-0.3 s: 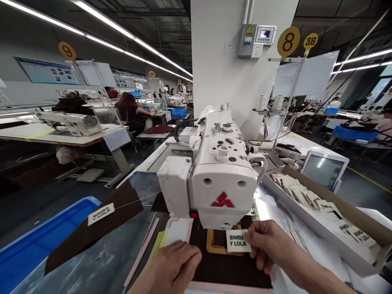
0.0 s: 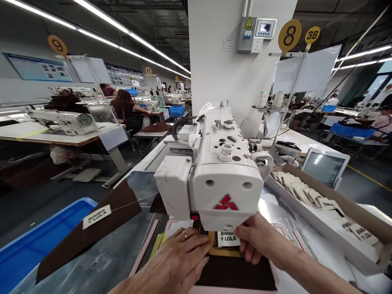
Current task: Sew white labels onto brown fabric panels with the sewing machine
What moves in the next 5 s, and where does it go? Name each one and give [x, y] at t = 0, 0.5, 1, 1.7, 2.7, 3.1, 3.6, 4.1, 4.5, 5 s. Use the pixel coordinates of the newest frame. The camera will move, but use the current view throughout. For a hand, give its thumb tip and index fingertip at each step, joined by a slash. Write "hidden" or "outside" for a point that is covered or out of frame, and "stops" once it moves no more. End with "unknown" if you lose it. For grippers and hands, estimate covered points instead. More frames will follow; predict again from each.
white BIMBA Y LOLA label: [228, 237] [237, 255] [234, 275] [231, 238] [226, 239] [222, 237] [222, 237] [221, 237] [223, 240] [225, 238]
left hand: [202, 259]/[215, 253] [214, 262]/[222, 256] [231, 268]/[222, 280] [221, 263]/[227, 246] [220, 264]/[229, 247] [212, 270]/[225, 245] [226, 279]/[229, 247] [226, 279]/[231, 249] [209, 277]/[227, 248] [224, 278]/[229, 250]
right hand: [232, 234]/[236, 236] [238, 244]/[251, 254] [235, 266]/[247, 275] [237, 232]/[235, 238] [230, 258]/[225, 247] [225, 269]/[222, 241] [224, 266]/[220, 242] [225, 265]/[221, 245] [228, 263]/[222, 246] [232, 263]/[223, 248]

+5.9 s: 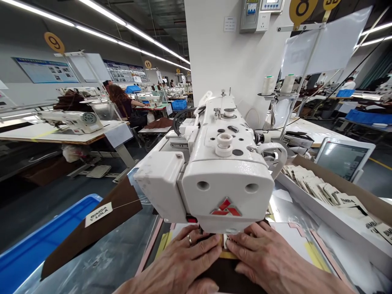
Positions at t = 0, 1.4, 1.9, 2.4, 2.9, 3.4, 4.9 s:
white BIMBA Y LOLA label: [225, 240] [226, 236] [224, 231] [232, 226] [219, 237] [223, 238] [220, 242]
brown fabric panel: [225, 265] [224, 258] [223, 248] [227, 246] [218, 260] [221, 263] [219, 263]
left hand: [205, 281]/[224, 249] [209, 266]/[227, 243] [207, 254]/[224, 237] [204, 254]/[222, 235] [202, 264]/[217, 242] [213, 263]/[227, 244] [212, 267]/[224, 252]
right hand: [234, 270]/[223, 245] [236, 254]/[224, 242] [235, 244]/[232, 241] [247, 248]/[238, 233] [226, 282]/[220, 247] [221, 285]/[220, 251] [219, 285]/[220, 249]

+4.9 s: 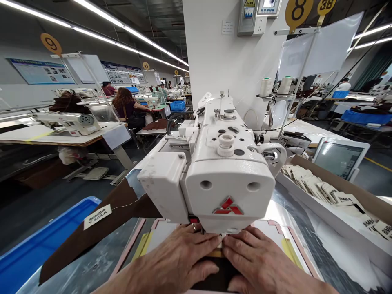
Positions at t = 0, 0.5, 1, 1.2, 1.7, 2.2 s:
brown fabric panel: [220, 263] [224, 262] [223, 261] [223, 262] [221, 242] [220, 242]
left hand: [214, 267]/[225, 252] [215, 266]/[228, 246] [209, 266]/[227, 247] [210, 266]/[228, 249] [212, 251]/[224, 234] [210, 252]/[223, 230]
right hand: [221, 285]/[221, 249] [264, 289]/[258, 262] [265, 285]/[258, 260] [266, 279]/[258, 259] [269, 275]/[261, 249] [271, 273]/[262, 250]

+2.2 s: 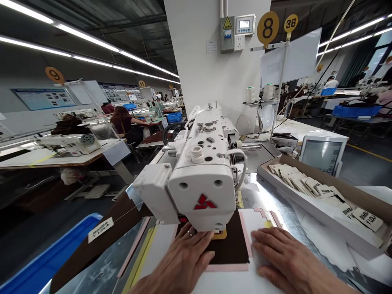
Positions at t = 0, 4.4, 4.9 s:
brown fabric panel: [214, 243] [139, 245] [139, 245]
left hand: [206, 253]/[216, 231] [215, 292]/[224, 253] [213, 286]/[219, 254]
right hand: [260, 267]/[252, 247] [236, 283]/[224, 266] [236, 288]/[227, 260]

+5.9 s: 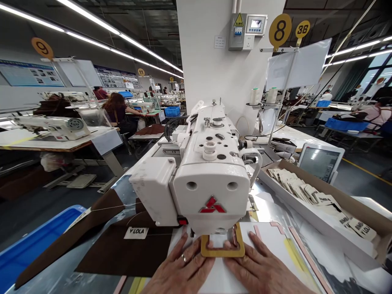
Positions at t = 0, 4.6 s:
left hand: [208, 289]/[216, 255] outside/[205, 261]
right hand: [234, 284]/[225, 259] outside/[251, 271]

